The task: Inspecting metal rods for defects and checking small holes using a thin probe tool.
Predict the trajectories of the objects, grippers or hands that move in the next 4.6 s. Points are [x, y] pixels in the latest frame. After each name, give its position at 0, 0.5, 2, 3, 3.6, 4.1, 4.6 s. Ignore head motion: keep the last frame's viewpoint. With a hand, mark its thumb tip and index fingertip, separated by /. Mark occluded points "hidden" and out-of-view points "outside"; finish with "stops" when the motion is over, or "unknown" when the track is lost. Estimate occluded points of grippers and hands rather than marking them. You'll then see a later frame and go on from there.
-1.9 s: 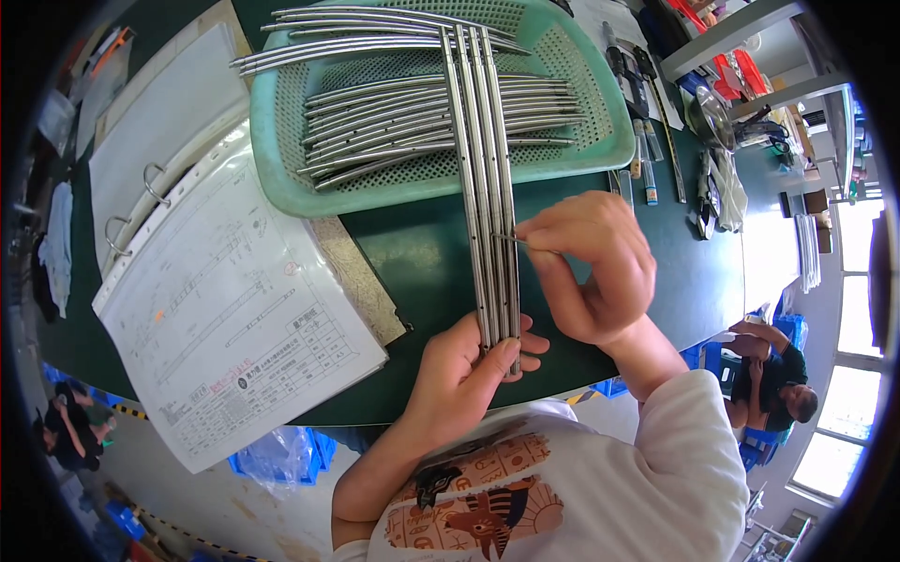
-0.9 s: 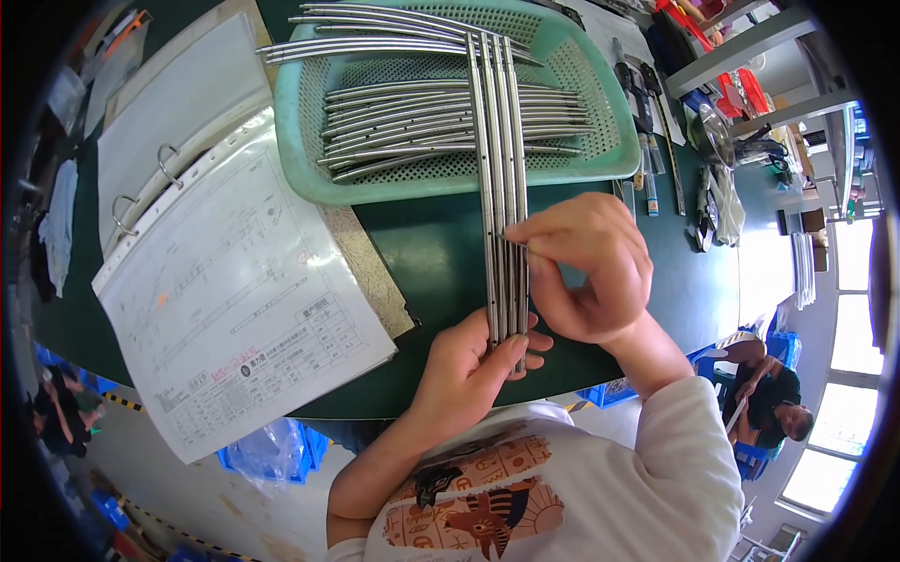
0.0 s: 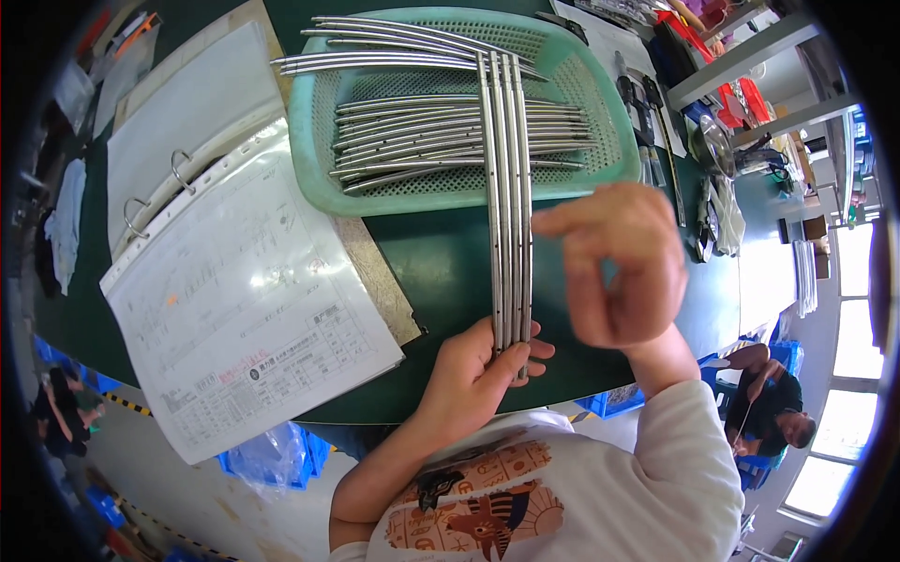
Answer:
thin metal probe pin: [514, 211] [527, 179] hidden [514, 182] [511, 183] [508, 179] hidden
bundle of four steel rods: [509, 205] [488, 207] [490, 209] [494, 217] [498, 216] [506, 215] [507, 215]
right hand: [554, 236]/[565, 232] [557, 179]/[556, 172] [531, 186]/[537, 178] [539, 188]/[544, 178] [529, 183]/[543, 177] [531, 182]/[536, 174] [519, 184]/[521, 177]

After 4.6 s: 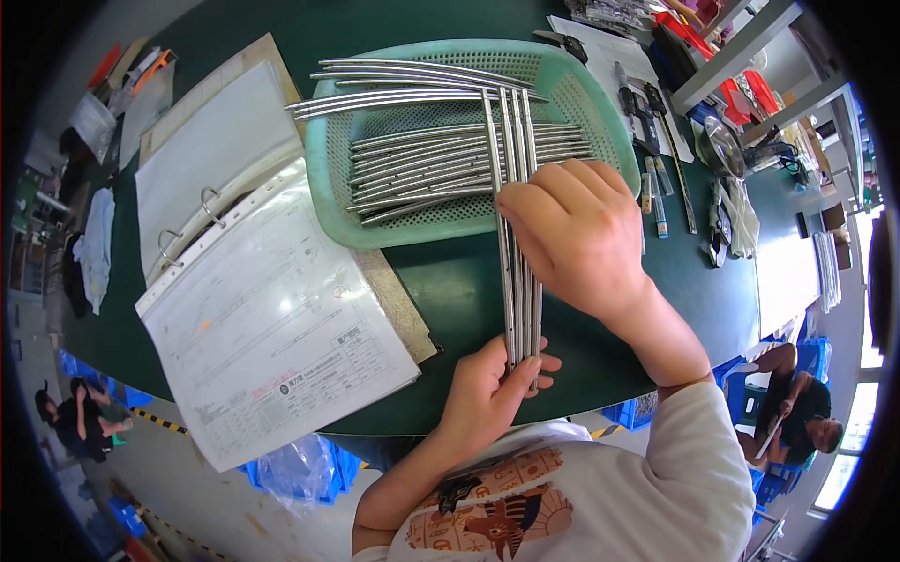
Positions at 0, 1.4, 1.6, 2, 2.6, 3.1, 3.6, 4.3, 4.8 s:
thin metal probe pin: hidden [705, 65] [694, 64] [670, 65] [661, 59] [683, 53] [664, 54] [620, 64] [628, 64]
bundle of four steel rods: [516, 236] [422, 86] [424, 86] hidden hidden hidden hidden hidden hidden
bunch of curved steel rods: [418, 81] [418, 81] [418, 81] [433, 89] [421, 92] [504, 28] [414, 76] [430, 105] [434, 108]
left hand: [535, 360]/[539, 341] [346, 98]/[342, 87] [345, 104]/[348, 86] [348, 125]/[378, 72] [329, 93]/[348, 76] [476, 6]/[493, 10] [365, 92]/[356, 70] [414, 126]/[407, 83] [399, 117]/[416, 95]
right hand: [519, 208]/[520, 201] [727, 74]/[729, 68] [715, 72]/[717, 66] [689, 71]/[692, 65] [679, 70]/[686, 69] [697, 60]/[700, 57] [679, 64]/[685, 68] [640, 68]/[642, 66] [646, 67]/[648, 65]

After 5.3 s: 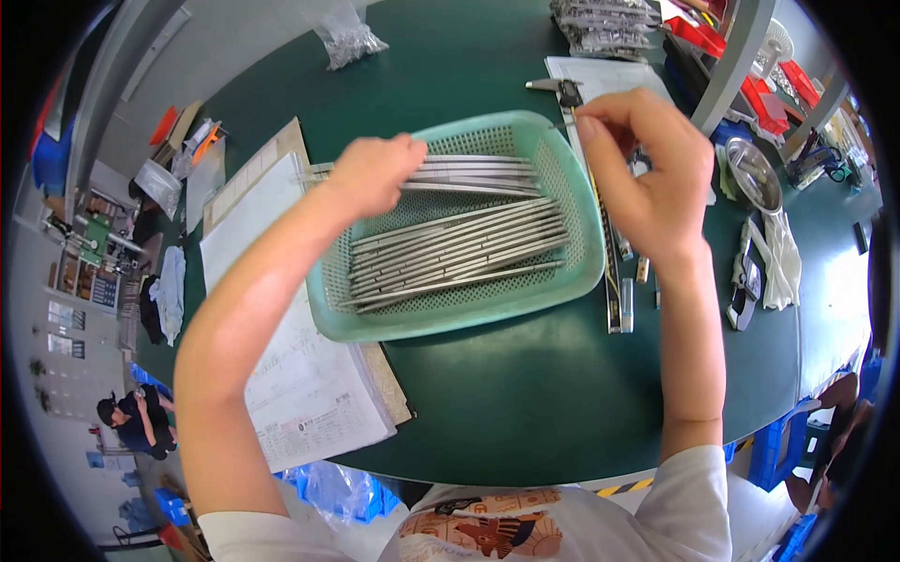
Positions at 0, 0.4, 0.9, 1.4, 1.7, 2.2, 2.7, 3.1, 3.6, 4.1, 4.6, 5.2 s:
thin metal probe pin: [567, 124] [566, 128] [551, 138] [549, 138] [537, 144] [539, 145] [530, 151] hidden hidden hidden hidden hidden
bunch of curved steel rods: [429, 173] [406, 176] stops
bundle of four steel rods: hidden hidden hidden hidden [461, 227] [451, 227] [449, 230] [451, 225] [449, 223] [455, 351] [459, 366] [461, 375]
left hand: [393, 184]/[409, 163] [383, 176]/[389, 163] [405, 199]/[408, 158] [418, 248]/[431, 207] [431, 293]/[436, 212] [425, 261]/[426, 230] [417, 245]/[422, 227] [415, 240]/[414, 229] [408, 249]/[416, 227] [457, 399]/[468, 385] [432, 422]/[478, 395] [427, 491]/[472, 442]
right hand: [591, 123]/[594, 121] [593, 126]/[594, 122] [577, 135]/[577, 131] [577, 136]/[577, 132] [564, 141]/[565, 140] [566, 142]/[569, 142] [556, 148]/[556, 146] [554, 150]/[555, 148] [554, 148]/[557, 147] [436, 253]/[438, 244] [420, 265]/[429, 261] [419, 221]/[434, 213]

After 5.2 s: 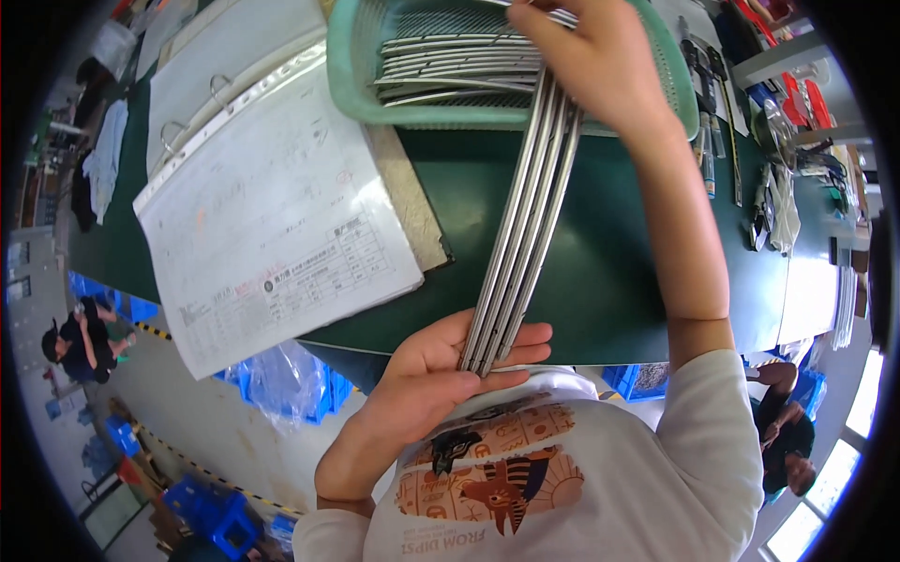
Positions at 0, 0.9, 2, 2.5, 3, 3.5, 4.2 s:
thin metal probe pin: hidden [498, 24] hidden [594, 237] stops
bundle of four steel rods: [534, 204] [541, 199] [547, 156] [561, 147] stops
left hand: [476, 374]/[514, 306] [528, 367]/[538, 283] [541, 301]/[558, 259] [551, 293]/[569, 258] [550, 293]/[568, 258] [549, 291]/[567, 260] [544, 292]/[559, 254]
right hand: [523, 6]/[533, 10] outside/[527, 11] [643, 116]/[649, 101] [613, 236]/[626, 228] [609, 241]/[622, 226] [607, 240]/[620, 226] [604, 244]/[615, 229]

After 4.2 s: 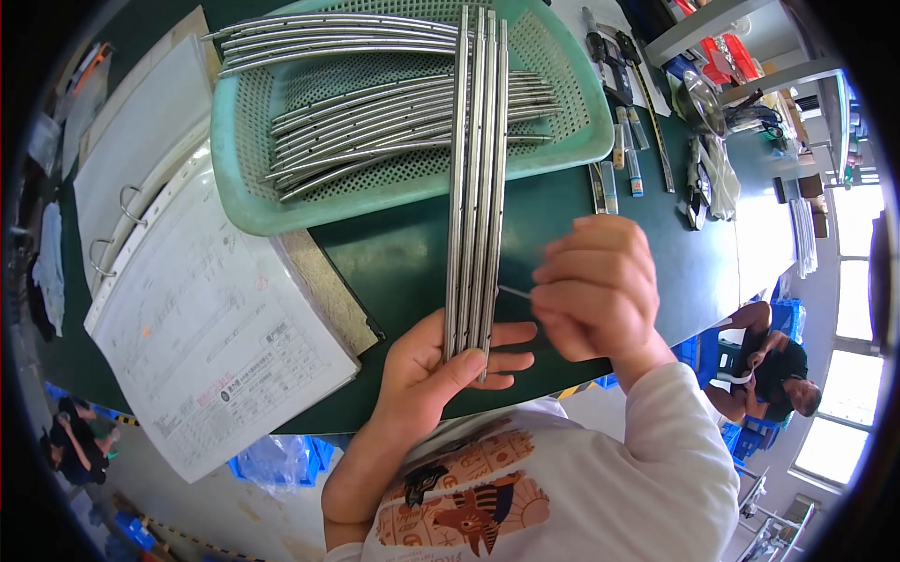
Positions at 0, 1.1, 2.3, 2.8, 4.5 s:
thin metal probe pin: [516, 292] hidden [527, 147] hidden [508, 286]
bundle of four steel rods: [478, 185] [493, 209] [497, 202] [497, 201] [506, 202]
left hand: [482, 346]/[492, 298] [484, 374]/[492, 321] [489, 363]/[491, 309] stops
right hand: [532, 291]/[539, 277] [564, 215]/[584, 209] [553, 143]/[565, 139] [545, 138]/[559, 137] [526, 280]/[537, 271]

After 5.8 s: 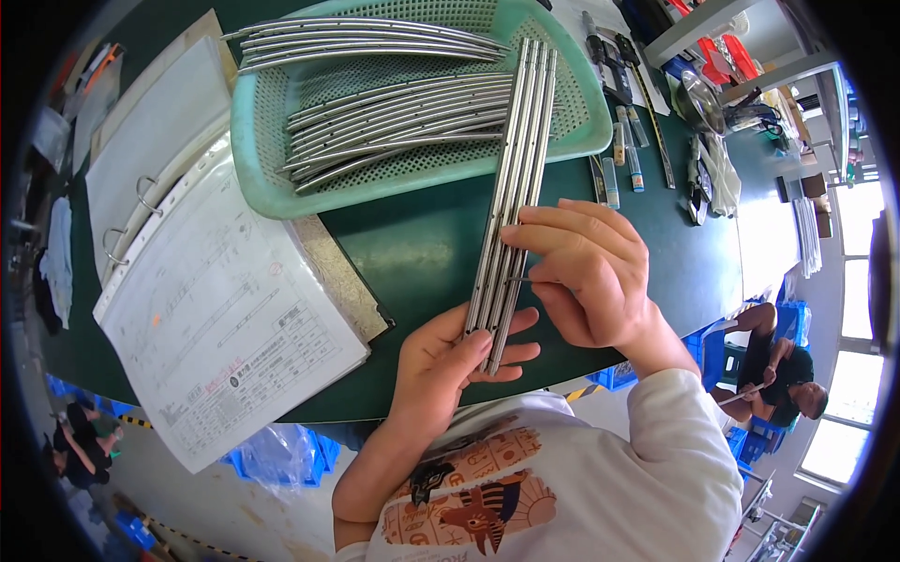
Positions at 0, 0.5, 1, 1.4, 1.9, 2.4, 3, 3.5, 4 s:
thin metal probe pin: [519, 280] [520, 259] [521, 237] [521, 220] [523, 218] [522, 221] [528, 221] [538, 149] [536, 140]
right hand: [526, 277]/[542, 265] [515, 290]/[524, 277] [519, 300]/[519, 285] [543, 236]/[550, 227] [543, 221]/[549, 210] [540, 226]/[544, 216] [539, 215]/[547, 211] [564, 149]/[559, 141] [552, 139]/[556, 130]

